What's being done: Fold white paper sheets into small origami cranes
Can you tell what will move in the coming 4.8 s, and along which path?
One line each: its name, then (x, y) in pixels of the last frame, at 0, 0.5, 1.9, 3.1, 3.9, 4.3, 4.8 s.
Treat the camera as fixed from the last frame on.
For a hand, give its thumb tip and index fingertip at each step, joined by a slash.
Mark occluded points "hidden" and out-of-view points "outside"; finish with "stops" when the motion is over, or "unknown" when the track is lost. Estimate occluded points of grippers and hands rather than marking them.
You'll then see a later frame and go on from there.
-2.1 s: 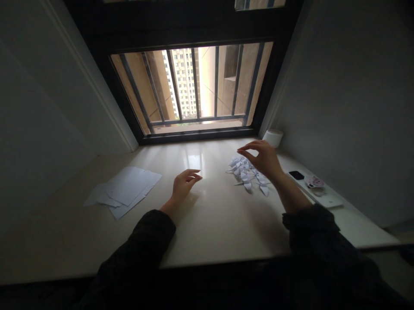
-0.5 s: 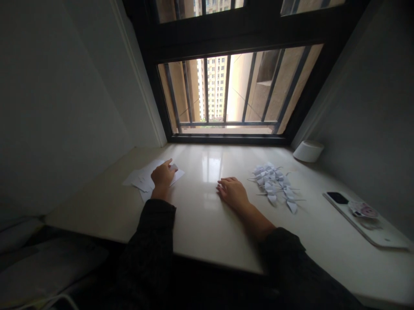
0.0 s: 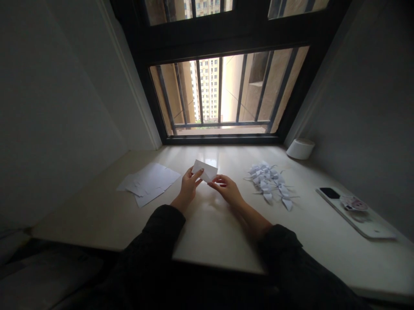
small white square paper sheet: (205, 171) (206, 169) (210, 177) (211, 181) (223, 174) (220, 173) (218, 173)
left hand: (202, 170)/(200, 167) (206, 171)/(198, 164) (211, 175)/(211, 172) (212, 177)/(212, 178) (217, 171)/(217, 171) (215, 170)/(214, 170) (213, 169)/(212, 170)
right hand: (209, 183)/(213, 183) (220, 175)/(221, 176) (218, 177)/(217, 171) (218, 179)/(217, 174) (218, 174)/(219, 180) stops

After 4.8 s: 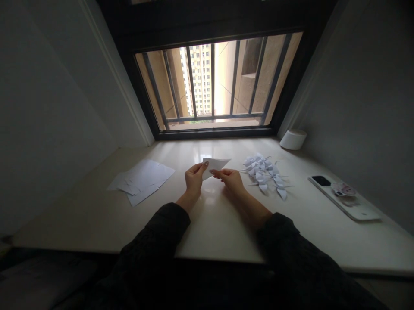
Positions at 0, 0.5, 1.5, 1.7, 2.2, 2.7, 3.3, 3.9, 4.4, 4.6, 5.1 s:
left hand: (208, 163)/(207, 164) (209, 162)/(209, 164) (216, 169)/(216, 170) (216, 168)/(216, 170) (215, 168)/(216, 172) (214, 166)/(214, 171) (210, 164)/(210, 168) (211, 167)/(210, 171) (210, 168)/(211, 169) (207, 166)/(208, 167) (197, 160)/(197, 161)
right hand: (213, 171)/(214, 177) (213, 172)/(215, 177) (219, 167)/(220, 173) (218, 167)/(219, 173) (217, 168)/(217, 173) (221, 165)/(223, 173) (227, 162)/(227, 170) (218, 168)/(217, 170) (215, 171)/(214, 175) stops

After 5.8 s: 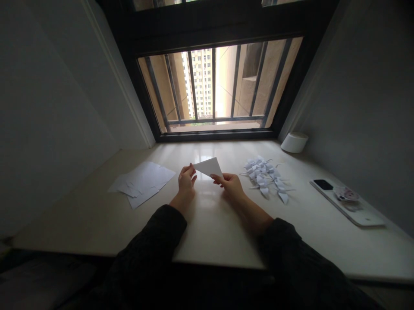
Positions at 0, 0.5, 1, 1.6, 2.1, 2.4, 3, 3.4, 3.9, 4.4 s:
left hand: (192, 163)/(191, 169) (201, 165)/(198, 160) (205, 169)/(203, 170) (208, 170)/(206, 171) (205, 166)/(213, 170) (203, 168)/(206, 169) (198, 166)/(197, 169) (199, 164)/(197, 168) (202, 166)/(200, 169) (198, 165)/(197, 166)
right hand: (213, 175)/(214, 181) (215, 175)/(216, 179) (215, 175)/(216, 167) (217, 172)/(221, 173) (219, 169)/(214, 169) (222, 166)/(220, 169) (231, 163)/(230, 165) (228, 163)/(229, 167) (226, 165)/(226, 167) (224, 167)/(225, 168)

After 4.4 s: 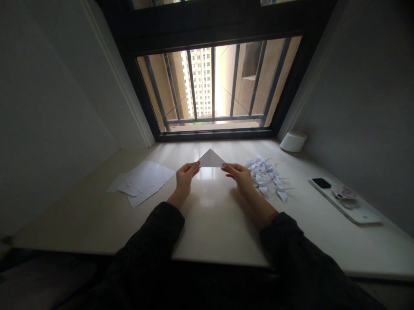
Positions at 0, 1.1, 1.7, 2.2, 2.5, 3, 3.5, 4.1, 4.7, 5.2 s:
small white square paper sheet: (211, 159) (208, 167) (211, 171) (211, 171) (212, 172) (211, 173) (211, 176) (217, 170) (215, 169) (212, 168)
left hand: (199, 164)/(197, 165) (203, 165)/(201, 160) (208, 169)/(206, 164) (209, 170)/(207, 164) (210, 171)/(208, 165) (209, 171)/(208, 167) (210, 173)/(208, 166) (209, 170)/(208, 169) (208, 169)/(207, 170) (206, 167)/(205, 169)
right hand: (224, 165)/(225, 166) (221, 167)/(224, 170) (217, 170)/(217, 163) (217, 170)/(218, 164) (218, 170)/(218, 165) (217, 171)/(217, 166) (217, 171)/(216, 166) (213, 171)/(213, 173) (214, 171)/(214, 175) (214, 172)/(215, 177)

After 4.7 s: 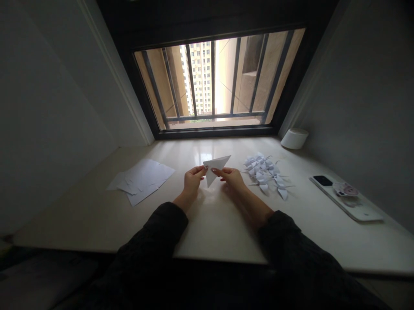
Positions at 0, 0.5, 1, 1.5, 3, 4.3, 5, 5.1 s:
small white square paper sheet: (215, 167) (212, 166) (215, 163) (214, 164) (209, 168) (209, 165) (206, 167) (206, 167)
left hand: (208, 167)/(207, 168) (206, 165)/(205, 167) (211, 168)/(212, 168) (216, 173)/(215, 176) (207, 175)/(204, 177) (199, 161)/(199, 161) (190, 158)/(192, 162) (189, 159)/(191, 163)
right hand: (214, 169)/(214, 173) (214, 170)/(215, 175) (216, 169)/(219, 176) (221, 165)/(221, 170) (219, 169)/(219, 166) (211, 178)/(214, 185) stops

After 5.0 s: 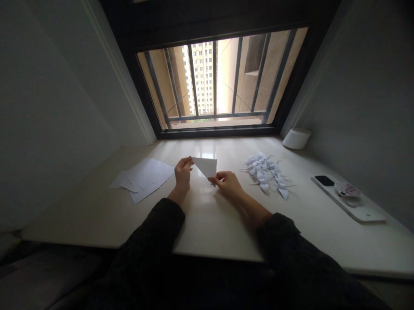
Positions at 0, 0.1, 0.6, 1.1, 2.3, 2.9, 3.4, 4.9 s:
small white square paper sheet: (207, 166) (206, 166) (207, 163) (212, 159) (208, 165) (210, 164) (212, 171) (215, 160)
left hand: (191, 157)/(193, 161) (190, 157)/(192, 162) (189, 156)/(190, 160) (185, 156)/(185, 156) (204, 164)/(201, 161) (204, 164)/(203, 164) (204, 166)/(206, 167) (204, 163)/(200, 162)
right hand: (210, 178)/(214, 186) (209, 178)/(214, 186) (211, 174)/(215, 181) (221, 166)/(221, 170) (220, 164)/(219, 168) (222, 163)/(218, 169) (219, 168)/(218, 170) (226, 161)/(224, 161)

